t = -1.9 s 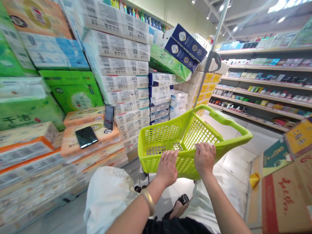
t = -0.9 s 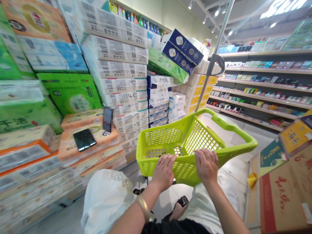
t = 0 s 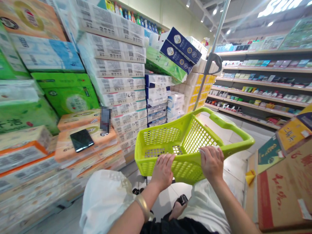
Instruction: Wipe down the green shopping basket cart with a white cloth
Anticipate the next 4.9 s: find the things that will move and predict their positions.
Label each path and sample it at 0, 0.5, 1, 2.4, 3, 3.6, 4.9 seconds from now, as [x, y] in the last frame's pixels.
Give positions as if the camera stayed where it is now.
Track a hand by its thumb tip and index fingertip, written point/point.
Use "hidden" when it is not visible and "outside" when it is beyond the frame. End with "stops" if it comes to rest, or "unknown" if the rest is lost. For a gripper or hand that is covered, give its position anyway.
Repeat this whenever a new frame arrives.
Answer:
green shopping basket cart: [183, 144] [183, 144] [189, 142] [186, 131] [181, 131] [178, 134] [181, 139]
white cloth: [214, 148] [235, 137] [233, 144] hidden [224, 136] [211, 147] [210, 136]
left hand: [169, 171]/[176, 155] [169, 169]/[176, 153] [163, 157]/[169, 141] [193, 149]/[196, 130] [202, 149]/[208, 136] [187, 154]/[189, 143] [168, 149]/[171, 152]
right hand: [201, 152]/[199, 149] [232, 141]/[230, 141] [231, 145]/[230, 144] [202, 134]/[201, 136] [225, 137]/[220, 135] [212, 146]/[206, 143] [210, 135]/[205, 133]

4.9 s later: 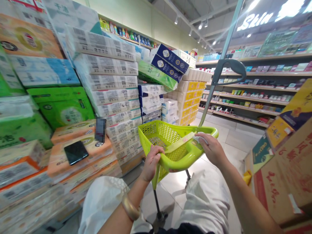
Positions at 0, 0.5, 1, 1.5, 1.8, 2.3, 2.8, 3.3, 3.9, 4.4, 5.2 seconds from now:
white cloth: [199, 139] [197, 145] [180, 145] [182, 145] [183, 143] [170, 140] [172, 138] [173, 140] [176, 140] [181, 142] [180, 145]
left hand: [161, 154]/[164, 158] [151, 149]/[156, 156] [166, 152]/[167, 142] [170, 157]/[167, 146] [170, 159]/[166, 147] [169, 160]/[165, 148] stops
right hand: [199, 138]/[195, 137] [196, 145]/[192, 142] [181, 149]/[176, 143] [181, 149]/[177, 144] [182, 146]/[178, 142] [170, 139]/[170, 143] [172, 138]/[174, 143] [173, 138]/[174, 145] [175, 136]/[176, 143] [183, 139]/[181, 142] [185, 150]/[180, 146]

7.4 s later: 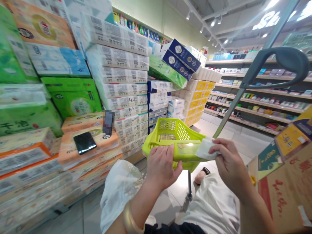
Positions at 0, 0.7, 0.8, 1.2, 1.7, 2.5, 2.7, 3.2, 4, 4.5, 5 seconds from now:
green shopping basket cart: [178, 143] [179, 143] [179, 143] [180, 143] [181, 143] [185, 145] [185, 148] [185, 150] [180, 150] stops
white cloth: [206, 149] [201, 144] [198, 144] [195, 144] [195, 140] [201, 145] [208, 148] [209, 151] [197, 149] [195, 150] [191, 150]
left hand: [178, 161]/[174, 148] [179, 161]/[174, 148] [179, 161]/[174, 148] [179, 161]/[175, 148] [179, 160]/[176, 147] [175, 159]/[173, 147] [175, 160]/[172, 148] [175, 161]/[171, 148] [171, 161]/[169, 148] stops
right hand: [217, 155]/[208, 154] [198, 149]/[197, 140] [196, 150]/[195, 140] [194, 149]/[191, 141] [196, 142]/[192, 140] [207, 147]/[202, 144] [212, 150]/[206, 146] [209, 156]/[204, 149] [201, 157]/[195, 150] [198, 156]/[192, 149] [194, 155]/[188, 149]

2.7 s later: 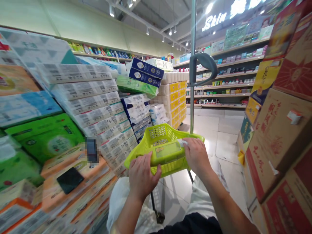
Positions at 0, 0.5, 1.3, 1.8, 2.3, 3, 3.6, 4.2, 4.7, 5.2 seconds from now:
green shopping basket cart: [163, 150] [164, 152] [160, 153] [159, 154] [159, 155] [159, 156] [160, 157] [160, 158] stops
white cloth: [182, 143] [181, 145] [172, 147] [169, 148] [166, 150] [170, 148] [157, 154] [159, 154] [165, 152] [169, 150]
left hand: [157, 164]/[152, 154] [157, 165]/[152, 154] [154, 166]/[150, 155] [153, 167]/[150, 154] [152, 167]/[149, 156] [151, 168]/[149, 156] [152, 168]/[148, 156] [151, 169]/[147, 158] stops
right hand: [184, 144]/[180, 141] [182, 149]/[178, 145] [175, 153]/[171, 149] [172, 153]/[168, 149] [169, 153]/[164, 150] [170, 151]/[167, 148] [160, 156]/[155, 154] [161, 157]/[156, 154] [166, 154]/[163, 151] [171, 153]/[167, 149]

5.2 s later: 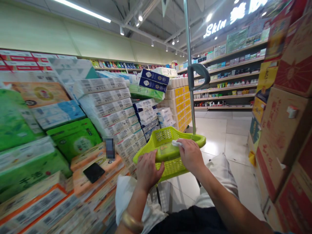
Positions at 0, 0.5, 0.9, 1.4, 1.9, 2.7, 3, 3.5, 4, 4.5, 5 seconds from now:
white cloth: [176, 143] [175, 144] [176, 145] [188, 143] [180, 150] [179, 155] [174, 160] [186, 152] [173, 141] [163, 144] [158, 140]
left hand: [161, 162]/[158, 151] [160, 162]/[157, 152] [159, 161]/[155, 152] [155, 158]/[153, 151] [142, 154]/[142, 145] [171, 161]/[172, 157] [170, 160]/[169, 165] [165, 160]/[165, 167] [152, 154]/[153, 147] [157, 151]/[154, 137] [156, 151]/[151, 136]
right hand: [178, 145]/[175, 143] [177, 147]/[173, 145] [180, 147]/[176, 145] [192, 144]/[189, 143] [184, 151]/[179, 151] [183, 154]/[178, 154] [179, 160]/[173, 159] [189, 151]/[186, 150] [173, 136]/[170, 135] [161, 147]/[160, 141] [156, 143]/[155, 136]

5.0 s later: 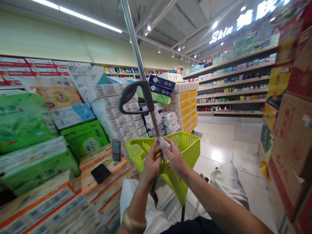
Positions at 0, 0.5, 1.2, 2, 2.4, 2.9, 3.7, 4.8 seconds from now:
green shopping basket cart: [172, 160] [171, 160] [169, 161] [166, 162] [167, 162] [167, 164] [169, 153] [172, 158]
white cloth: [165, 144] [160, 151] [163, 127] [124, 103] [128, 102] [130, 109] hidden [172, 160]
left hand: [162, 155]/[158, 140] [158, 157]/[158, 142] [161, 154]/[157, 141] [132, 115]/[129, 102] [133, 119]/[132, 104] [134, 124]/[130, 104] [166, 150]/[165, 141] [160, 162]/[158, 154]
right hand: [163, 148]/[162, 140] [162, 156]/[156, 149] [159, 129]/[160, 125] [132, 102]/[120, 103] [136, 100]/[125, 99] [139, 123]/[127, 121] [167, 154]/[162, 150] [176, 169]/[168, 162]

